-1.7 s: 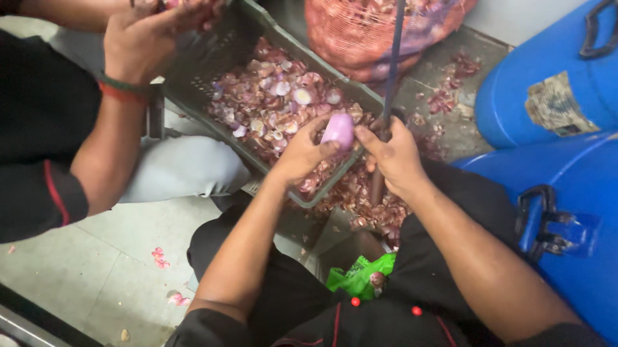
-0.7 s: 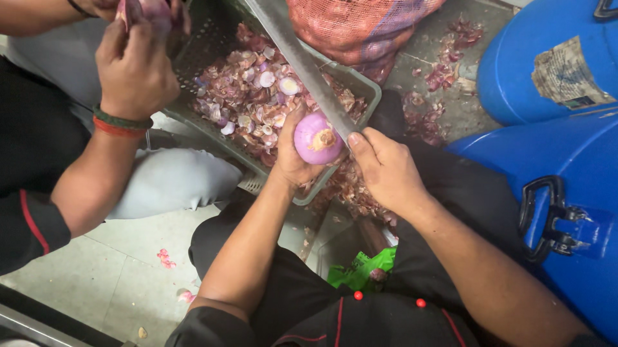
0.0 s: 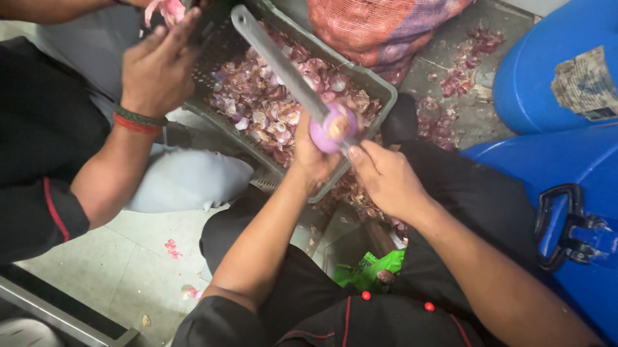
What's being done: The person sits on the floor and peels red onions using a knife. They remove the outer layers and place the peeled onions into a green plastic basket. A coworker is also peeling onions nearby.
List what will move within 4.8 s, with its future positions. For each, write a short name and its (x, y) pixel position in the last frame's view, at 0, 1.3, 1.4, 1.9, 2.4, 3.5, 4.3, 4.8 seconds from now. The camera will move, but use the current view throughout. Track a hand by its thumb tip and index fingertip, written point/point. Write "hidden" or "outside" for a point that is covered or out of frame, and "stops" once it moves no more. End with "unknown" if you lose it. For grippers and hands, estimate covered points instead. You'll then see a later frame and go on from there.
long knife with brown handle: (304, 94) outside outside outside outside outside outside (427, 1)
large peeled red onion: (333, 128) (333, 137) (338, 145) (285, 45) hidden hidden hidden hidden
small red onion: hidden hidden hidden hidden hidden hidden (353, 66) (328, 113)
left hand: (307, 101)/(347, 106) (322, 117)/(341, 121) (329, 127)/(344, 125) (303, 78)/outside unknown
right hand: (354, 153)/(358, 168) (425, 47)/(430, 48) (429, 37)/(431, 41) (432, 28)/(431, 31) (433, 25)/(430, 31) (486, 1)/outside outside (425, 16)/(416, 30)

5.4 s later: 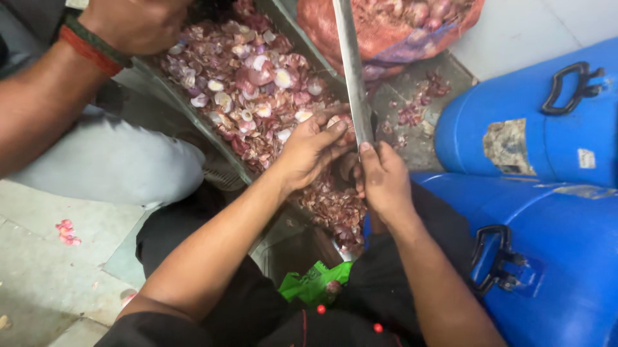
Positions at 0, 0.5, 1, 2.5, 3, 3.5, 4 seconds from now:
long knife with brown handle: (357, 96) (362, 102) (346, 102) (374, 102) stops
small red onion: (338, 125) (344, 122) (337, 121) (332, 115) (338, 120) (338, 123) (329, 108)
left hand: (341, 124)/(349, 108) (343, 122)/(350, 104) (338, 120)/(340, 105) (327, 117)/(330, 93) (341, 136)/(335, 100) (339, 130)/(332, 97) (320, 103)/(321, 86)
right hand: (364, 146)/(360, 161) (368, 139)/(364, 158) (357, 144)/(357, 162) (351, 126)/(360, 128) (354, 132)/(359, 126) (355, 136)/(360, 126) (357, 130)/(361, 123)

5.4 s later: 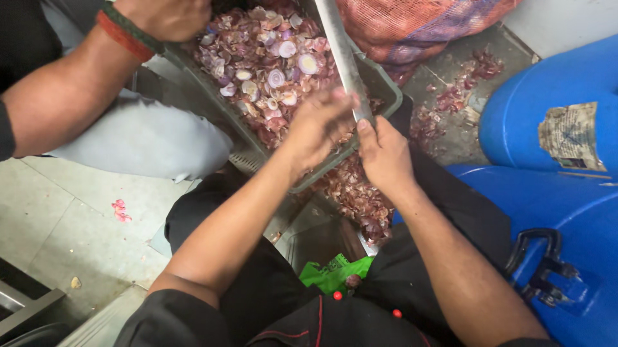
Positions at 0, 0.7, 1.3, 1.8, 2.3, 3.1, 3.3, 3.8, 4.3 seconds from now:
long knife with brown handle: (351, 79) (350, 75) (263, 117) (243, 198) (341, 61) (292, 112) (295, 67) (296, 112) (280, 109)
small red onion: (343, 104) (359, 110) (340, 94) (320, 76) (304, 68) (329, 92) (332, 101) (331, 96) (315, 77)
left hand: (346, 99)/(351, 87) (364, 107)/(366, 98) (318, 93)/(336, 81) (303, 74)/(317, 53) (291, 72)/(299, 46) (310, 88)/(323, 72) (312, 90)/(325, 78) (315, 89)/(326, 77) (299, 77)/(309, 60)
right hand: (363, 121)/(363, 133) (359, 121)/(354, 136) (323, 151)/(331, 138) (289, 192)/(292, 211) (343, 113)/(349, 100) (327, 124)/(361, 116) (326, 122)/(368, 104) (330, 124)/(369, 117) (329, 127)/(363, 119)

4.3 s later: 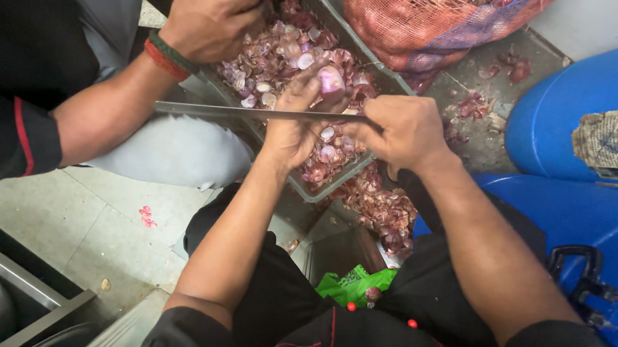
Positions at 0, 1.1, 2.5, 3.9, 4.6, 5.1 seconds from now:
long knife with brown handle: (295, 116) (318, 68) (326, 76) (331, 109) (380, 67) (408, 65)
small red onion: (330, 82) (347, 104) (347, 94) (354, 91) (344, 103) (351, 105)
left hand: (314, 83)/(324, 65) (346, 130)/(351, 81) (348, 119)/(340, 65) (354, 120)/(346, 72) (355, 114)/(334, 92) (347, 114)/(329, 79)
right hand: (344, 133)/(380, 125) (352, 124)/(373, 95) (357, 130)/(387, 106) (350, 136)/(378, 122) (360, 109)/(369, 80) (383, 88)/(394, 74)

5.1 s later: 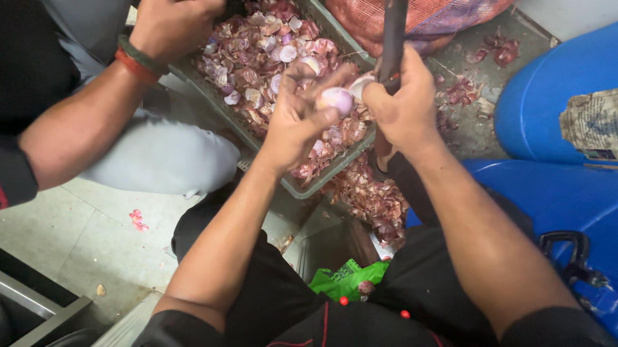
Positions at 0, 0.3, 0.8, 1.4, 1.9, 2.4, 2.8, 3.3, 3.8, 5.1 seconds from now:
long knife with brown handle: (391, 56) (376, 58) (379, 59) (372, 57) (393, 52) (382, 59) (368, 65) (400, 58) (411, 7) outside
small red onion: (335, 101) (322, 93) (332, 95) (330, 93) (335, 94) (323, 93) (338, 103) (317, 78) (314, 98) hidden
left hand: (331, 111)/(310, 75) (322, 91)/(312, 71) (326, 93)/(325, 78) (332, 93)/(320, 76) (336, 104)/(331, 75) (309, 102)/(319, 73) (318, 107)/(331, 80) (314, 93)/(305, 61) (325, 101)/(309, 77) unknown
right hand: (366, 82)/(377, 66) (350, 89)/(366, 66) (348, 101)/(375, 61) (347, 94)/(375, 65) (368, 80)/(389, 51) (347, 96)/(367, 61) (335, 119)/(353, 68) (359, 97)/(377, 62) (383, 46)/(395, 49) (455, 6)/(456, 17)

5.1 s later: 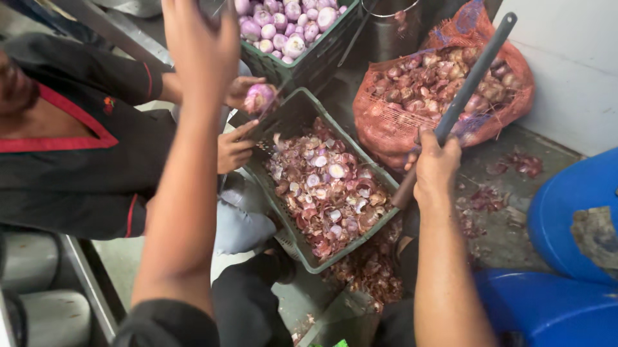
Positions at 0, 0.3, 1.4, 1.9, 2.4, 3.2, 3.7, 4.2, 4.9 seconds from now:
long knife with brown handle: (456, 108) (455, 115) (510, 124) (516, 141) (505, 143) (508, 142) (504, 129) (494, 133) (492, 161)
orange mesh sack of onions: (442, 94) (442, 94) (442, 94) (425, 121) (418, 130) (420, 132) (420, 144) (416, 135) (408, 111)
right hand: (422, 127)/(428, 133) (427, 128)/(431, 132) (503, 134)/(495, 129) (507, 137)/(504, 139) (510, 137)/(493, 142) (516, 133)/(496, 137) (509, 128)/(492, 131) (502, 127)/(484, 131) (470, 155)/(461, 163)

